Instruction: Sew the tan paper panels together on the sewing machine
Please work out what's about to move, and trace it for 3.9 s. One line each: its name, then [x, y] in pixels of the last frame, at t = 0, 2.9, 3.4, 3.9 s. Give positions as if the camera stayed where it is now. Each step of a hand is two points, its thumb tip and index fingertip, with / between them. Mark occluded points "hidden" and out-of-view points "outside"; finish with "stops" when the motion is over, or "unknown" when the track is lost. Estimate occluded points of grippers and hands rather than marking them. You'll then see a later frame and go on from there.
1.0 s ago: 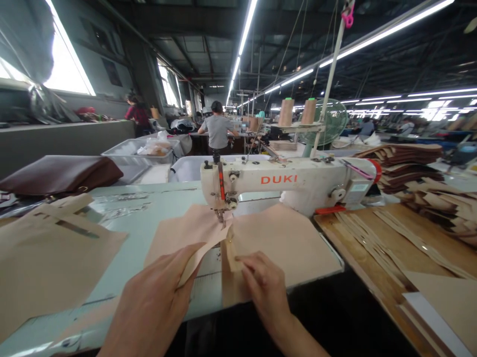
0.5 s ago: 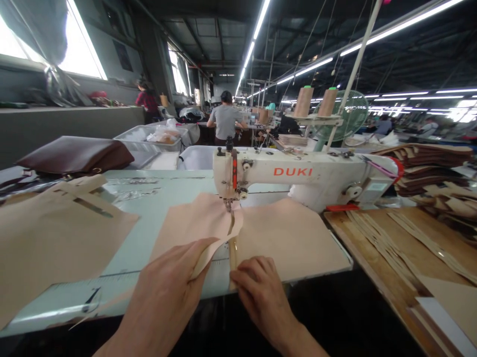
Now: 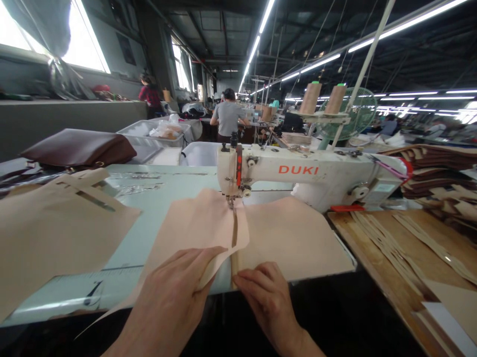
tan panels with zipper: [238, 238] [227, 214] [229, 219] [228, 213]
right hand: [241, 286]/[233, 279] [239, 216]/[233, 213] [237, 205]/[235, 206] [241, 212]/[233, 210]

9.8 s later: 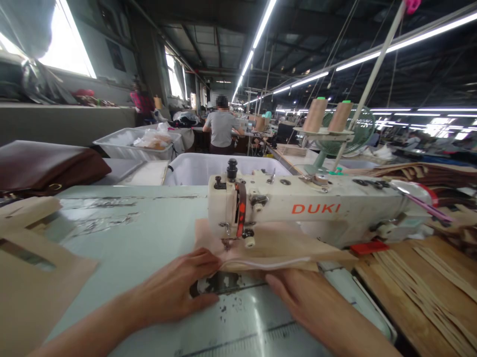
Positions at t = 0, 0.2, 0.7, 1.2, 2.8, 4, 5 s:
tan panels with zipper: [265, 248] [268, 251] [256, 241] [256, 242] [257, 242] [255, 236] [260, 237]
left hand: [215, 295]/[227, 269] [212, 309]/[225, 266] [218, 303]/[226, 261] [222, 304]/[229, 260] [223, 301]/[230, 259] [224, 295]/[233, 255] [226, 292]/[234, 253]
right hand: [267, 279]/[265, 288] [238, 296]/[239, 265] [258, 263]/[242, 251] [284, 140]/[283, 129] [399, 199]/[396, 191] [238, 262]/[227, 250] [244, 252]/[237, 244]

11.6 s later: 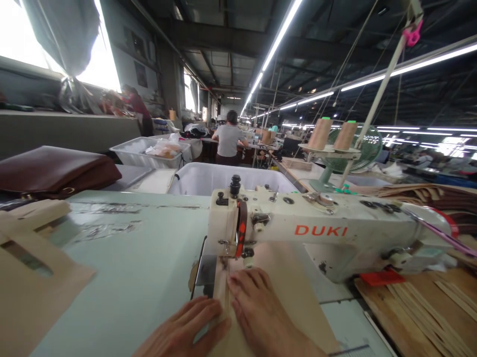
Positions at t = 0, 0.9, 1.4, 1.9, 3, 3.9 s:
tan panels with zipper: [265, 293] [257, 276] [255, 274] [255, 272] [268, 311] [270, 309]
left hand: [215, 348]/[239, 325] [216, 340]/[232, 279] [218, 332]/[230, 274] [220, 327]/[233, 272] [215, 327]/[229, 280] [217, 317]/[228, 275]
right hand: [233, 300]/[224, 281] [239, 287]/[223, 276] [240, 284]/[226, 271] [240, 284]/[230, 272] [226, 302]/[229, 270] [233, 292]/[229, 265]

